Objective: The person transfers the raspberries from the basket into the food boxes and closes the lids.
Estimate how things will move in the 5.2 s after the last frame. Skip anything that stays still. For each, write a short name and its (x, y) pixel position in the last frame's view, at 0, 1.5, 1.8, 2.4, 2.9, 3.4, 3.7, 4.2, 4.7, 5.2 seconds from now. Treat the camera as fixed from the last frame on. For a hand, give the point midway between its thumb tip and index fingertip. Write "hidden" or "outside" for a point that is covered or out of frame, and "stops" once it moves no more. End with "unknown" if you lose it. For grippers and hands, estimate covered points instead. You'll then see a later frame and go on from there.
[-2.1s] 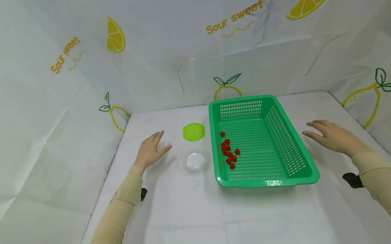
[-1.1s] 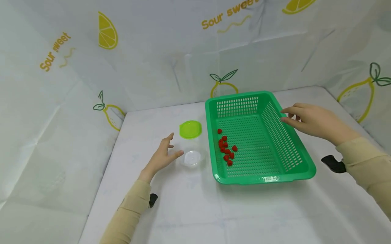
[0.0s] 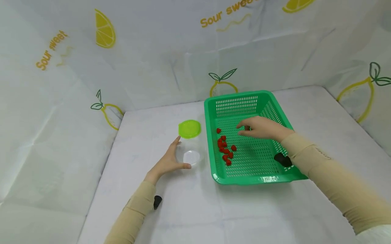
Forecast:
red raspberry: (233, 148) (233, 148) (233, 147) (233, 146) (233, 145) (234, 145) (232, 142) (230, 142) (230, 138) (223, 134)
right hand: (244, 133) (239, 148) (238, 149) (239, 147) (239, 147) (240, 145) (238, 144) (236, 144) (236, 140) (229, 137)

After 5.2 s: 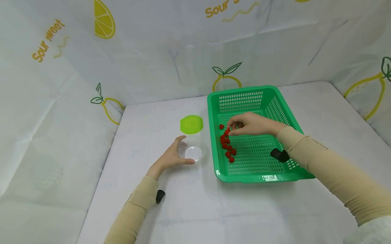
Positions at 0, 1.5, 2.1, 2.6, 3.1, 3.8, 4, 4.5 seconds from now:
red raspberry: (227, 131) (189, 136) (183, 135) (183, 136) (186, 141) (187, 149) stops
right hand: (233, 134) (195, 138) (189, 137) (188, 138) (190, 142) (192, 143) (192, 142) (189, 139)

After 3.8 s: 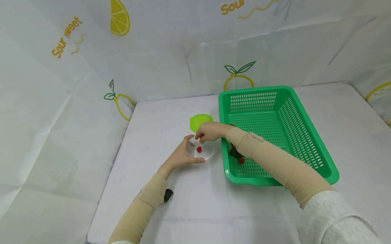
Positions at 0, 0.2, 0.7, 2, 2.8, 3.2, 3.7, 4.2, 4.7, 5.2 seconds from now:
red raspberry: (237, 135) (237, 135) (237, 135) (237, 135) (237, 135) (237, 135) (237, 135) (238, 132) (234, 124) (226, 119)
right hand: (202, 142) (202, 142) (199, 138) (239, 126) (241, 136) (242, 136) (243, 137) (243, 134) (240, 125) (230, 119)

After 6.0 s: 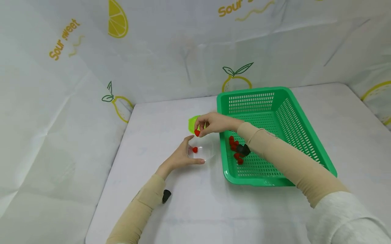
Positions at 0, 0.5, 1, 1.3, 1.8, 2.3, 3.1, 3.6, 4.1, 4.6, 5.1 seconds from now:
red raspberry: (197, 133) (198, 140) (200, 141) (200, 140) (208, 155) stops
right hand: (202, 133) (203, 141) (204, 143) (204, 142) (205, 140) (204, 141) (218, 118) (233, 114) (237, 122) (236, 125) (236, 127)

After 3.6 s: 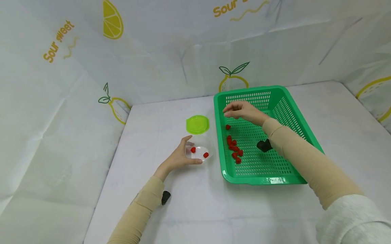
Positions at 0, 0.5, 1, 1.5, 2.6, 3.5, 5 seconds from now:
red raspberry: (228, 127) (228, 127) (228, 127) (228, 128) (227, 131) (220, 121) (190, 133)
right hand: (230, 113) (234, 122) (233, 125) (233, 127) (233, 132) (227, 121) (195, 133)

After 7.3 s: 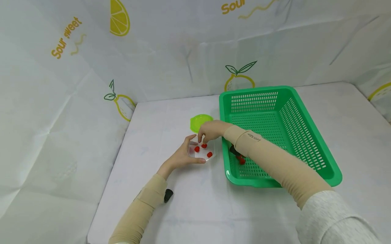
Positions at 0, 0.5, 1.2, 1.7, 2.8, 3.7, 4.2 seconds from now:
red raspberry: (234, 139) (234, 139) (234, 139) (234, 139) (234, 139) (234, 133) (233, 125)
right hand: (205, 145) (204, 144) (210, 127) (232, 121) (239, 139) (240, 134) (239, 125)

